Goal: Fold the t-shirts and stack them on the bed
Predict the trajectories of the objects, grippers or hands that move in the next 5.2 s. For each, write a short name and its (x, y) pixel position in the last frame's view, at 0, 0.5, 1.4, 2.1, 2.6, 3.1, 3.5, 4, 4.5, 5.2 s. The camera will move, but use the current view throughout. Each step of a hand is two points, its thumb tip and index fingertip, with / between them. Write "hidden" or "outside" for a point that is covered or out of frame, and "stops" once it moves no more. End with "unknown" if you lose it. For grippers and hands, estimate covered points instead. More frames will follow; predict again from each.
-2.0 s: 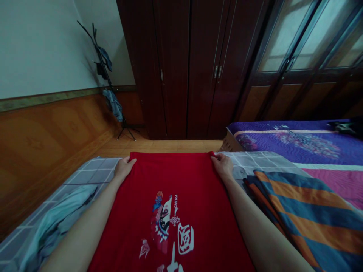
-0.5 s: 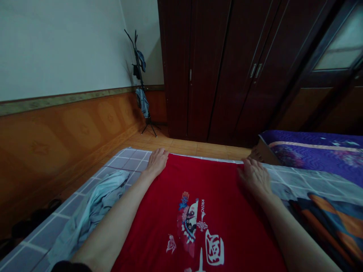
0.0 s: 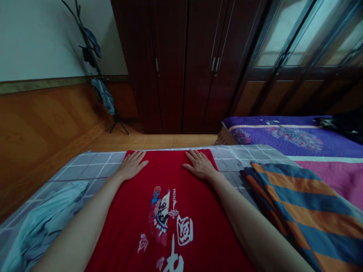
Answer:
red printed t-shirt: (169, 219) (168, 219) (163, 221) (160, 235) (162, 237) (160, 244) (156, 251) (157, 246) outside (152, 266)
left hand: (147, 162)/(146, 152) (159, 169)/(159, 157) (136, 202)/(139, 183) (134, 203)/(136, 183) (131, 207)/(134, 185) stops

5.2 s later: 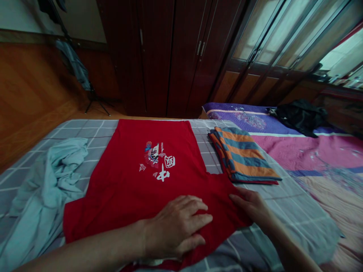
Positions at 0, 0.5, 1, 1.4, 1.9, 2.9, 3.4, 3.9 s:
red printed t-shirt: (152, 172) (150, 173) (149, 173) (150, 173) (152, 172) (163, 167) stops
left hand: (204, 250)/(211, 227) outside/(217, 253) (195, 232)/(208, 215) (197, 244)/(205, 237) (192, 239)/(194, 235) (77, 201)/(74, 205) (106, 245)/(113, 226) (89, 209)/(90, 210)
right hand: (228, 195)/(222, 191) (207, 199)/(201, 189) (213, 218)/(209, 215) (206, 194)/(198, 178) (192, 196)/(183, 176) (163, 239)/(144, 217) (161, 243)/(143, 221) (160, 240)/(143, 221)

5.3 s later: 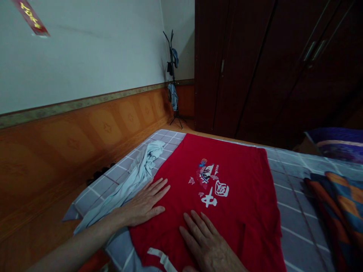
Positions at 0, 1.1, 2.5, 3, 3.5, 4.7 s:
red printed t-shirt: (214, 193) (210, 191) (202, 204) (211, 232) (213, 220) (220, 189)
left hand: (163, 209)/(170, 188) (162, 249)/(176, 212) (132, 216)/(147, 217) unknown
right hand: (185, 268)/(180, 228) (189, 244)/(181, 230) outside unknown

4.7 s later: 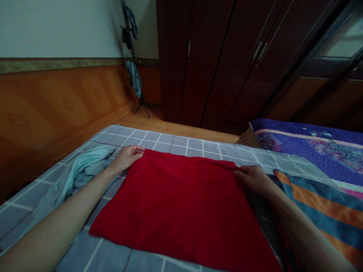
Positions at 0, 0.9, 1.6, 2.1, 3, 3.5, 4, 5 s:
red printed t-shirt: (184, 204) (187, 204) (179, 202) (173, 200) (168, 205) (170, 204) (174, 201) (186, 201)
left hand: (145, 155)/(145, 151) (157, 176)/(161, 157) (156, 191)/(161, 171) (153, 193)/(160, 172) (153, 198)/(161, 173) (153, 198)/(161, 173) (153, 200)/(161, 173) (171, 199)/(178, 176)
right hand: (235, 172)/(238, 180) (214, 183)/(214, 164) (195, 186)/(197, 167) (197, 196)/(208, 177) (179, 191)/(186, 171) (203, 173)/(211, 161) (181, 201)/(186, 180) (183, 200)/(188, 180)

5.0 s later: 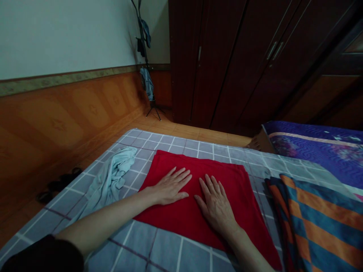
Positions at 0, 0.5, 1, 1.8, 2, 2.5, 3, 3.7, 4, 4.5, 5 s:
red printed t-shirt: (199, 196) (196, 198) (198, 198) (195, 198) (193, 199) (192, 198) (198, 197) (192, 195) (193, 197) (195, 197) (168, 189)
left hand: (186, 194)/(191, 175) (175, 164)/(177, 154) (186, 165)/(186, 154) (221, 173)/(225, 166) (222, 175)/(224, 164) (214, 168)/(216, 158) (193, 192)/(197, 174) (151, 182)/(152, 168) (149, 182)/(152, 169) (144, 178)/(148, 168) (137, 170)/(141, 164)

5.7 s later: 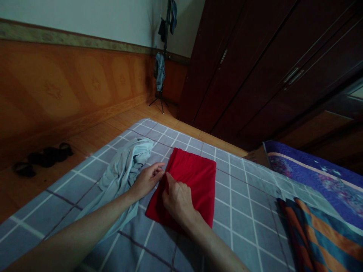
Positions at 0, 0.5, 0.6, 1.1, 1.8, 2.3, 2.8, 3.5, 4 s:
red printed t-shirt: (188, 187) (189, 194) (189, 194) (187, 193) (190, 193) (191, 193) (195, 196) stops
left hand: (164, 171)/(166, 165) (175, 199)/(174, 199) (175, 203)/(167, 206) (172, 196)/(172, 198) (191, 173)/(192, 159) (195, 175)/(198, 165) (204, 171)/(207, 174) (204, 166)/(203, 169) (194, 154)/(191, 153)
right hand: (168, 191)/(165, 175) (181, 166)/(181, 159) (177, 164)/(177, 155) (187, 205)/(191, 179) (191, 246)/(190, 205) (191, 251)/(189, 206) (194, 253)/(191, 207) stops

